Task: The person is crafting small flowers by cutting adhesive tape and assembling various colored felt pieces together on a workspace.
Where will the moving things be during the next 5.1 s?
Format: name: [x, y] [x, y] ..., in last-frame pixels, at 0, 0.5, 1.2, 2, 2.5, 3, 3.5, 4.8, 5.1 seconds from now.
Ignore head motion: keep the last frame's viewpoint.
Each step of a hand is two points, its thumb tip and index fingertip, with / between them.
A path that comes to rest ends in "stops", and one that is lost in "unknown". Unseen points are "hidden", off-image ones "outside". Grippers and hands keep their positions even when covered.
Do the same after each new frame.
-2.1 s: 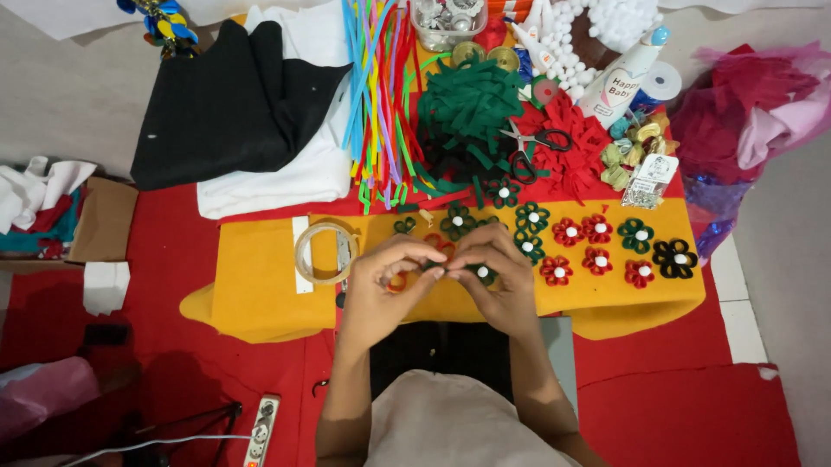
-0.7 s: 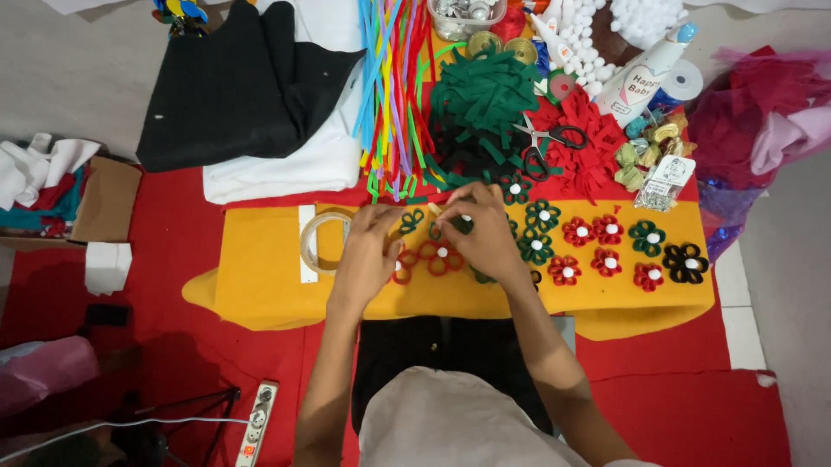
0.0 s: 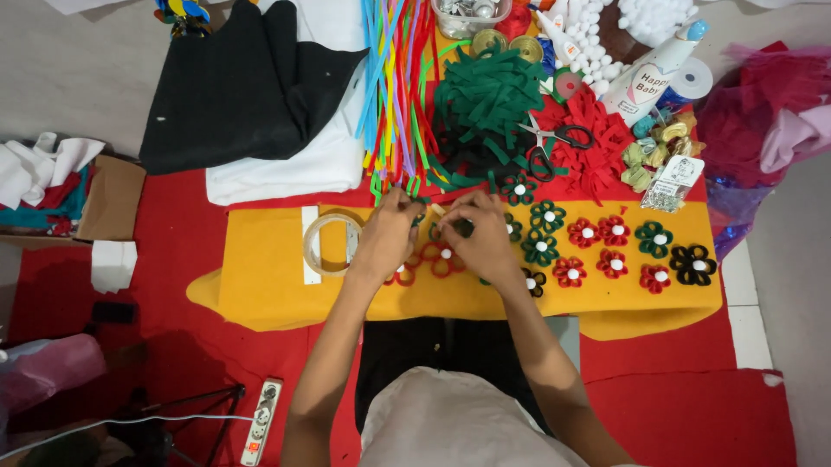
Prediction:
left hand: [414, 231]/[424, 211] [394, 229]/[419, 200] [407, 236]/[420, 200] [411, 238]/[424, 202] [416, 241]/[424, 207] [410, 241]/[422, 197] [406, 234]/[416, 194] [386, 271]/[381, 244] [461, 247]/[450, 207]
right hand: [441, 230]/[440, 225] [432, 227]/[435, 224] [431, 226]/[431, 223] [433, 235]/[427, 225] [431, 237]/[427, 226] [439, 221]/[431, 212] [427, 221]/[423, 208] [533, 133]/[532, 122] [570, 142]/[578, 129]

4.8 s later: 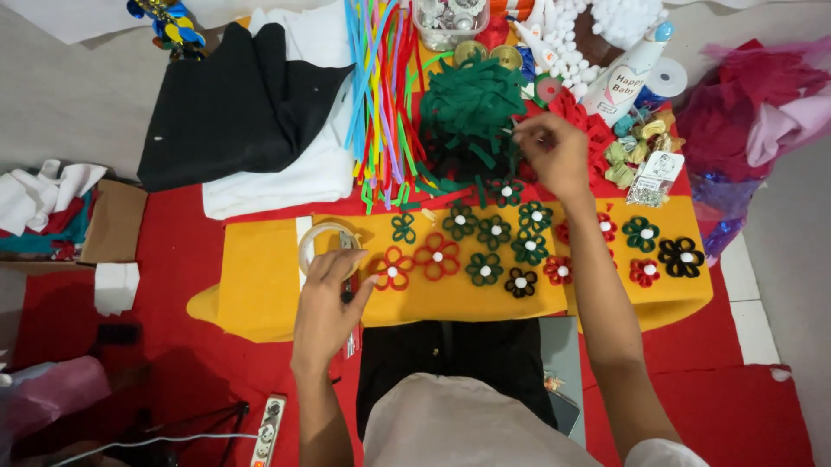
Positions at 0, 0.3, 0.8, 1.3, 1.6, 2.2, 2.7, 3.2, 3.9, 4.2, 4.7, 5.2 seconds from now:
green felt strip: hidden hidden hidden hidden [488, 78] [525, 100] [481, 239] [472, 248] [481, 279] [487, 281] [476, 271] [365, 280]
left hand: [375, 278]/[369, 251] [445, 251]/[433, 212] [429, 234]/[430, 218] [392, 232]/[393, 221] [394, 229]/[395, 219] [365, 220]/[366, 200] [462, 248]/[460, 240] [434, 241]/[440, 240] [475, 270]/[478, 265] [475, 269]/[479, 265] [465, 258]/[472, 258] [353, 281]/[355, 278]
right hand: [514, 139]/[512, 129] [546, 146]/[553, 133] [549, 160]/[557, 147] [509, 88]/[496, 85] [483, 81]/[488, 69] [544, 105]/[539, 103] [499, 241]/[509, 223] [503, 245]/[502, 243] [483, 263]/[492, 254] [481, 262]/[493, 256] [488, 266]/[483, 267] [545, 159]/[550, 145]

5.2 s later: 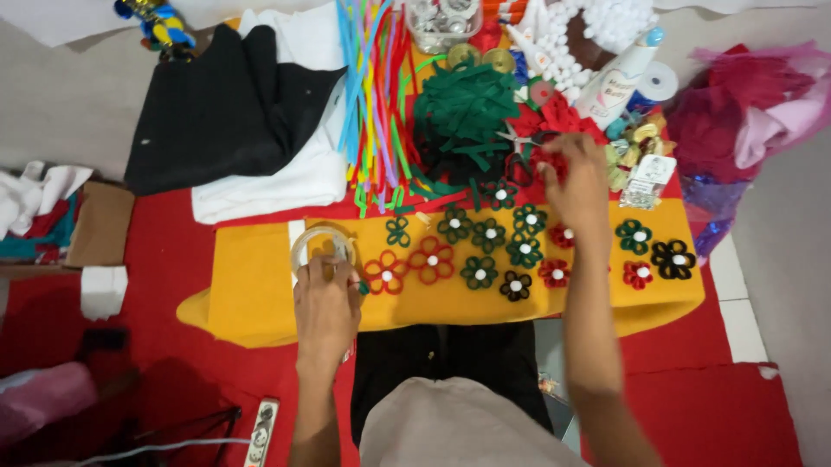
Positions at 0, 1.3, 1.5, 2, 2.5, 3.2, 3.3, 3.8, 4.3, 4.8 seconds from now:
black-handled scissors: [527, 150] [501, 257] [498, 252] [499, 252] [510, 223] [485, 252] [489, 256] [494, 269] [529, 166] [525, 146]
roll of yellowish tape: [323, 256] [423, 253] [428, 256] [430, 257] [344, 264] [310, 267] stops
green felt strip: [362, 288] [450, 298] [457, 304] [459, 306] [381, 287] [443, 275] [454, 275] [464, 273] [446, 243] [471, 282]
small piece of yellowish tape: hidden hidden hidden hidden [473, 195] [444, 239] [443, 248] [448, 249] [454, 249] [460, 250]
left hand: [350, 289]/[352, 286] [430, 297]/[434, 289] [435, 303]/[441, 296] [433, 302]/[442, 299] [362, 291]/[370, 285] [429, 271]/[429, 269] [445, 271]/[446, 269] [451, 266]/[451, 265] [434, 245]/[430, 238] [464, 280]/[460, 278]
right hand: [542, 165]/[547, 152] [470, 306]/[528, 265] [472, 293]/[522, 258] [477, 286]/[524, 260] [517, 229]/[537, 242] [509, 264]/[516, 254] [510, 270]/[515, 255] [512, 289]/[515, 265] [541, 200]/[553, 170] [528, 166]/[535, 148]

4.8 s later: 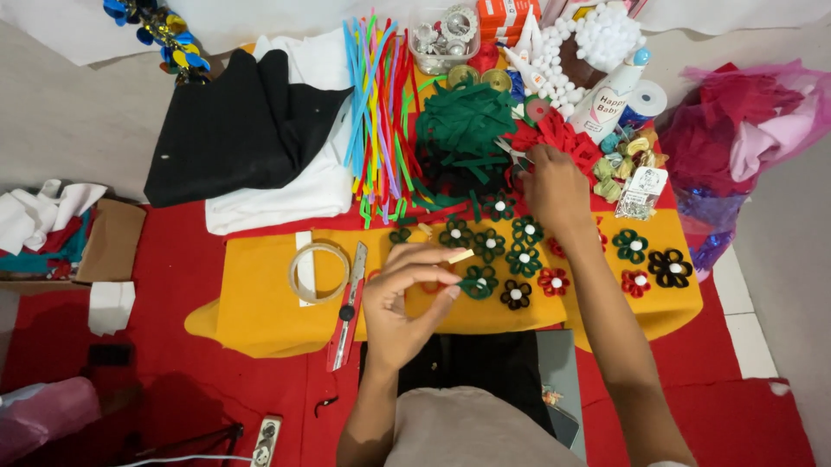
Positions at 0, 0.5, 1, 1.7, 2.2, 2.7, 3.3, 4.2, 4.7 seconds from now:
green felt strip: [470, 285] [473, 287] [459, 278] [477, 287] [453, 259] [449, 263] [456, 271] [461, 283] [464, 296]
small piece of yellowish tape: [460, 256] [458, 259] [487, 240] [462, 256] [465, 282] [461, 276] [471, 270] [476, 280] [472, 282]
left hand: [464, 284]/[460, 281] [465, 285]/[462, 286] [444, 272]/[442, 272] [473, 296]/[469, 270] [454, 263]/[442, 245] [454, 270]/[439, 255] [465, 280]/[445, 261] [467, 290]/[461, 273] [472, 302]/[464, 286]
right hand: [525, 179]/[532, 162] [460, 255]/[465, 249] [461, 299]/[496, 244] [483, 283]/[476, 248] [466, 284]/[478, 284] [463, 273]/[472, 281] [468, 262]/[475, 274] [480, 278]/[480, 279] [481, 287]/[478, 286]

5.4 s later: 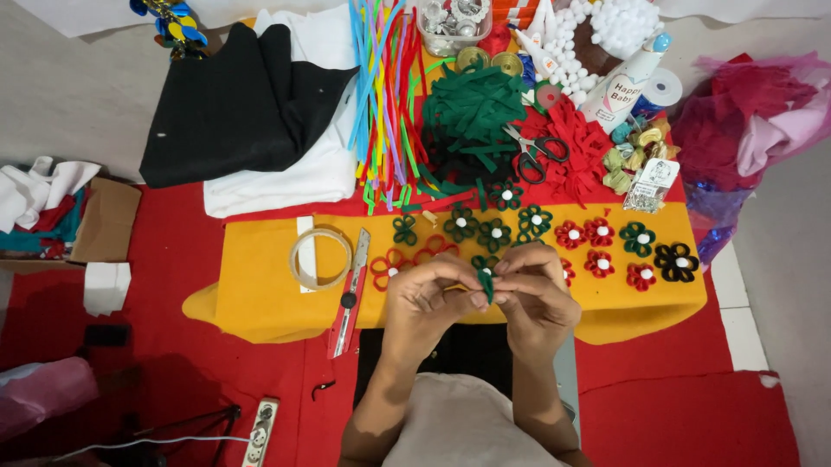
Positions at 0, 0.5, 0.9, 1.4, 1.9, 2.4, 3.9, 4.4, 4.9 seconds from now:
green felt strip: [486, 285] [489, 284] [492, 280] [491, 281] [493, 281] [485, 280] [474, 269] stops
left hand: [490, 298]/[479, 284] [486, 296]/[482, 283] [478, 280]/[483, 278] [477, 278]/[481, 271] [473, 282]/[479, 271] [475, 283]/[477, 266] [466, 265]/[471, 254] [461, 268]/[467, 262] [462, 270]/[466, 268]
right hand: [492, 284]/[492, 280] [495, 284]/[502, 266] [500, 278]/[501, 267] [502, 284]/[510, 272] [518, 290]/[511, 286] [497, 286]/[487, 275] [476, 266]/[470, 261] [479, 278]/[472, 270] [498, 266]/[495, 260]

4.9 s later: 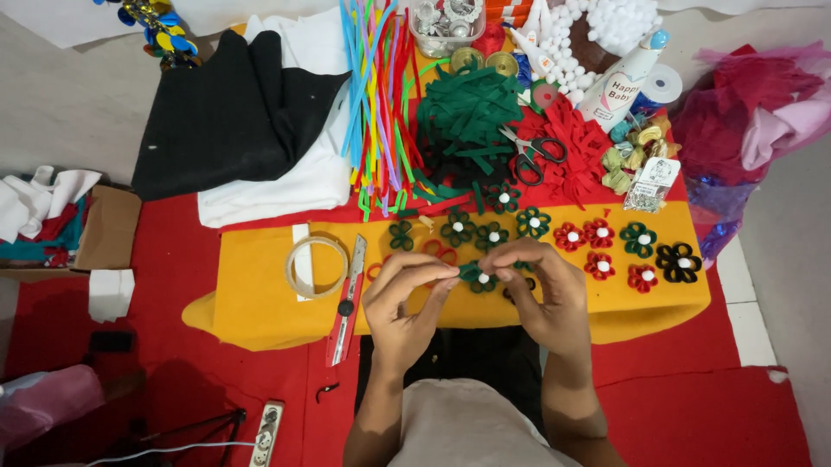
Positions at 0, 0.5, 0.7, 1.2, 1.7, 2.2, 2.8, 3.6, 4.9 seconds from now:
green felt strip: [469, 272] [471, 271] [450, 264] [395, 231] [419, 235] [414, 238] [414, 236] [411, 231] [407, 232]
left hand: [455, 272]/[459, 270] [459, 274]/[460, 268] [433, 264]/[438, 260] [387, 227]/[387, 221] [400, 257]/[400, 222] [408, 258]/[406, 220] [409, 257]/[406, 221] [394, 249]/[407, 216] [400, 240]/[402, 235]
right hand: [492, 267]/[488, 261] [483, 273]/[483, 265] [467, 268]/[465, 249] [405, 228]/[399, 226] [430, 237]/[431, 236] [425, 240]/[427, 241] [426, 236]/[424, 230] [428, 236]/[427, 232] [416, 237]/[417, 235]

